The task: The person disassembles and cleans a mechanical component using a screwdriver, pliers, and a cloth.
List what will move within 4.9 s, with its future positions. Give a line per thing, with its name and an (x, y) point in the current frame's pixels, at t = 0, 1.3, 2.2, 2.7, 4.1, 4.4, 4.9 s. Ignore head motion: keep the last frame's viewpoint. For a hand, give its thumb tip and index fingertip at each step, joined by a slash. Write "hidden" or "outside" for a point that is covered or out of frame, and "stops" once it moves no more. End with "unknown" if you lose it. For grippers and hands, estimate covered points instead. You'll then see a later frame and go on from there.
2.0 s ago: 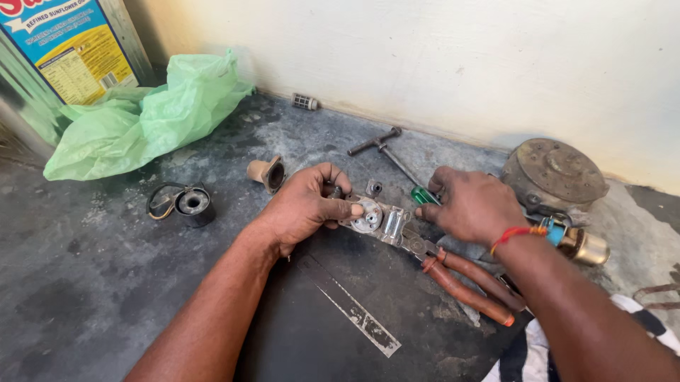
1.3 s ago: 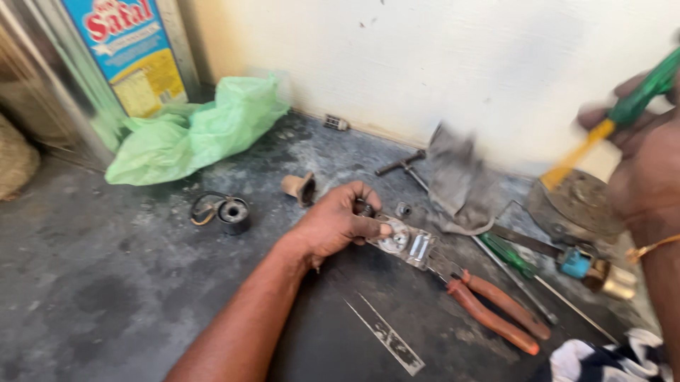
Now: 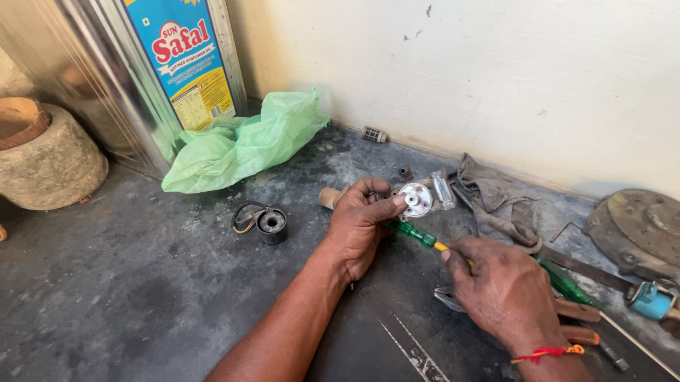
metal pump-like mechanical component: (422, 198) (412, 186) (416, 188) (418, 188) (425, 195) (441, 211) (441, 223)
screwdriver with green handle and yellow shaft: (440, 246) (512, 234) (490, 232) (477, 227) (453, 243) (425, 246) (617, 183)
left hand: (399, 198)/(388, 188) (388, 188)/(379, 184) (392, 188)/(385, 185) (395, 192)/(385, 184) (405, 198)/(393, 194) (419, 210)/(405, 200) (421, 217)/(405, 202)
right hand: (446, 255)/(454, 256) (536, 233)/(564, 225) (507, 232)/(535, 226) (495, 224)/(514, 219) (499, 236)/(537, 210) (428, 259)/(430, 240) (602, 202)/(620, 192)

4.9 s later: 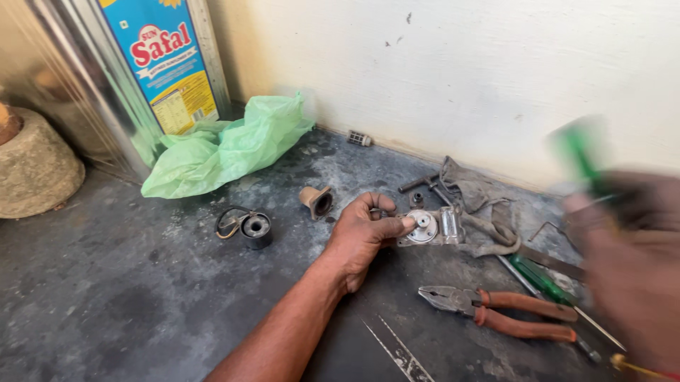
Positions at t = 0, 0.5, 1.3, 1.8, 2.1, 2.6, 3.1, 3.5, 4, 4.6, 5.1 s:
metal pump-like mechanical component: (428, 227) (429, 242) (429, 242) (432, 243) (433, 248) (434, 248) (409, 217) stops
screwdriver with green handle and yellow shaft: (595, 186) (523, 216) (527, 217) (526, 218) (512, 227) (524, 228) (507, 227) (493, 265) (495, 272) (494, 277) (492, 277)
left hand: (409, 221)/(393, 206) (415, 229)/(402, 213) (411, 231)/(401, 213) (416, 233)/(403, 215) (421, 236)/(406, 217) (423, 239)/(405, 219) (402, 217)/(379, 207) (401, 222)/(382, 210) (404, 226)/(384, 212) (406, 230)/(385, 215) (402, 227)/(385, 213)
right hand: (581, 204)/(597, 195) (542, 203)/(553, 181) (550, 211)/outside (537, 204)/outside (519, 222)/(645, 179) (571, 207)/(658, 175) (560, 248)/(584, 219) (557, 290)/(564, 281) (522, 319)/(536, 290) (530, 309)/(532, 295) (516, 324)/(528, 291)

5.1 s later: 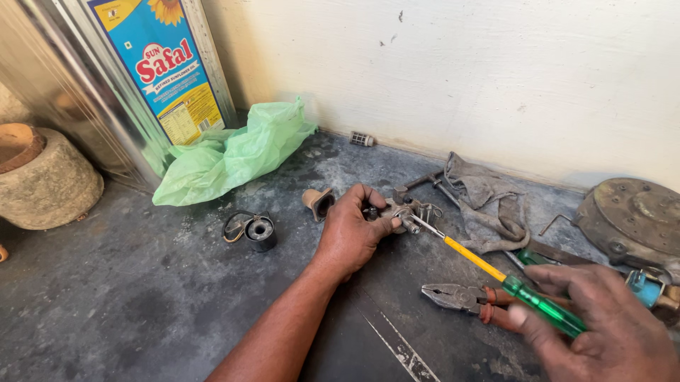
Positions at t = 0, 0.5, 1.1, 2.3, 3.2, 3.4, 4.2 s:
metal pump-like mechanical component: (405, 214) (403, 216) (400, 215) (405, 233) (419, 230) stops
screwdriver with green handle and yellow shaft: (491, 270) (480, 276) (463, 281) (461, 312) (470, 322) (464, 316) (462, 316)
tiny metal screw: hidden hidden hidden (316, 287) (336, 276) (341, 274) hidden
left hand: (398, 222)/(381, 210) (396, 222)/(379, 205) (393, 223)/(378, 214) (380, 223)/(388, 207) (318, 290)/(327, 283) (346, 263)/(355, 256) (404, 257)/(410, 261)
right hand: (516, 316)/(529, 283) (500, 311)/(503, 276) (479, 317)/(482, 281) (464, 354)/(472, 312) (467, 362)/(472, 319) (470, 363)/(477, 321) (463, 360)/(461, 315)

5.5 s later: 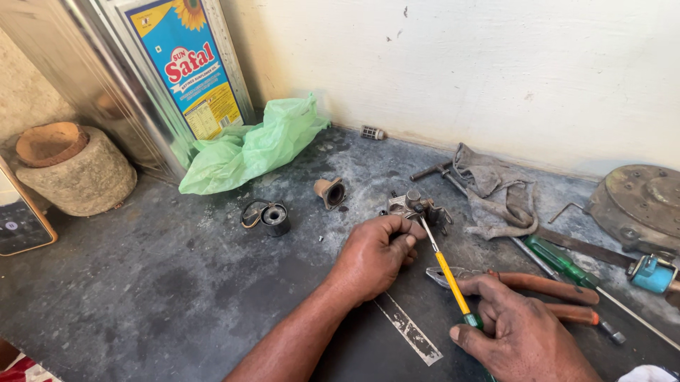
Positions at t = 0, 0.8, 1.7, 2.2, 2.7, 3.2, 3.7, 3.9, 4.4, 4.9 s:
metal pump-like mechanical component: (416, 210) (416, 210) (416, 210) (416, 210) (416, 210) (411, 213) (399, 211) stops
screwdriver with green handle and yellow shaft: (458, 295) (482, 276) (476, 279) (462, 279) (468, 275) (501, 283) (490, 296) (490, 295) (486, 292) (484, 292)
tiny metal screw: hidden (391, 208) (389, 210) (388, 210) (394, 200) (418, 199) (405, 223) stops
left hand: (412, 239)/(419, 236) (376, 199)/(389, 202) (378, 201)/(387, 204) (379, 201)/(386, 201) (363, 192)/(372, 187) (396, 233)/(388, 192) (382, 200)/(371, 191) (385, 201)/(374, 189) (388, 204)/(378, 191) (391, 208)/(383, 192)
right hand: (458, 334)/(460, 297) (497, 309)/(493, 286) (485, 302)/(491, 276) (477, 304)/(479, 289) (485, 300)/(484, 283) (519, 308)/(513, 295) (515, 316)/(511, 301) (510, 317)/(512, 305) (504, 316)/(507, 306) (501, 317)/(504, 303)

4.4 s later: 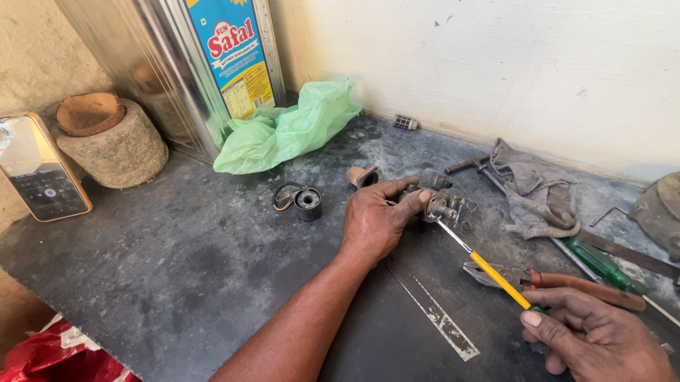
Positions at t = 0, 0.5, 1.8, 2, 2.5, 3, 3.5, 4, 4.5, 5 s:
right hand: (534, 318)/(535, 308) (530, 319)/(531, 305) (541, 309)/(550, 293) (544, 306)/(544, 295) (534, 309)/(551, 293) (548, 310)/(553, 306) (522, 318)/(543, 291) (539, 301)/(548, 303) (532, 318)/(540, 297) (526, 320)/(534, 285)

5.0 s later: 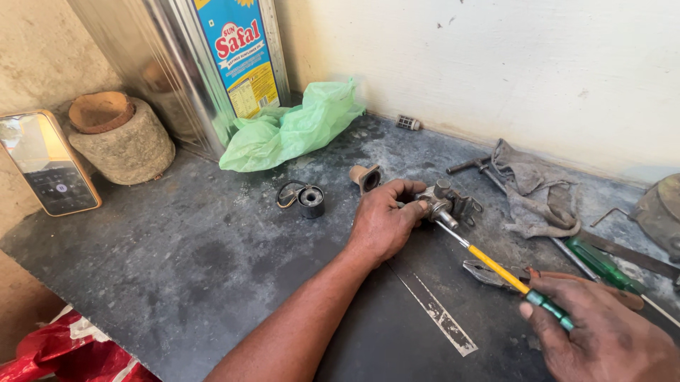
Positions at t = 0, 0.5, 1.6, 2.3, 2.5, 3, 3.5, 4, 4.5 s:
screwdriver with green handle and yellow shaft: (514, 280) (503, 282) (497, 286) (501, 289) (502, 284) (497, 282) (494, 284) (498, 288) (490, 284)
tiny metal screw: (351, 222) (351, 222) (351, 222) (398, 215) (405, 204) (413, 207) (413, 212) (416, 221) (409, 208)
left hand: (423, 204)/(422, 188) (421, 199)/(420, 185) (389, 234)/(377, 225) (391, 214)/(386, 209) (396, 201)/(392, 193) (405, 211)/(406, 202) (406, 212)/(408, 204) (410, 226)/(410, 218) (417, 220)/(422, 205)
right hand: (523, 316)/(532, 282) (528, 323)/(541, 305) (508, 312)/(517, 294) (515, 318)/(520, 298) (519, 312)/(515, 292) (516, 311)/(515, 290) (514, 314)/(511, 292) (509, 314)/(509, 282) (515, 317)/(518, 301)

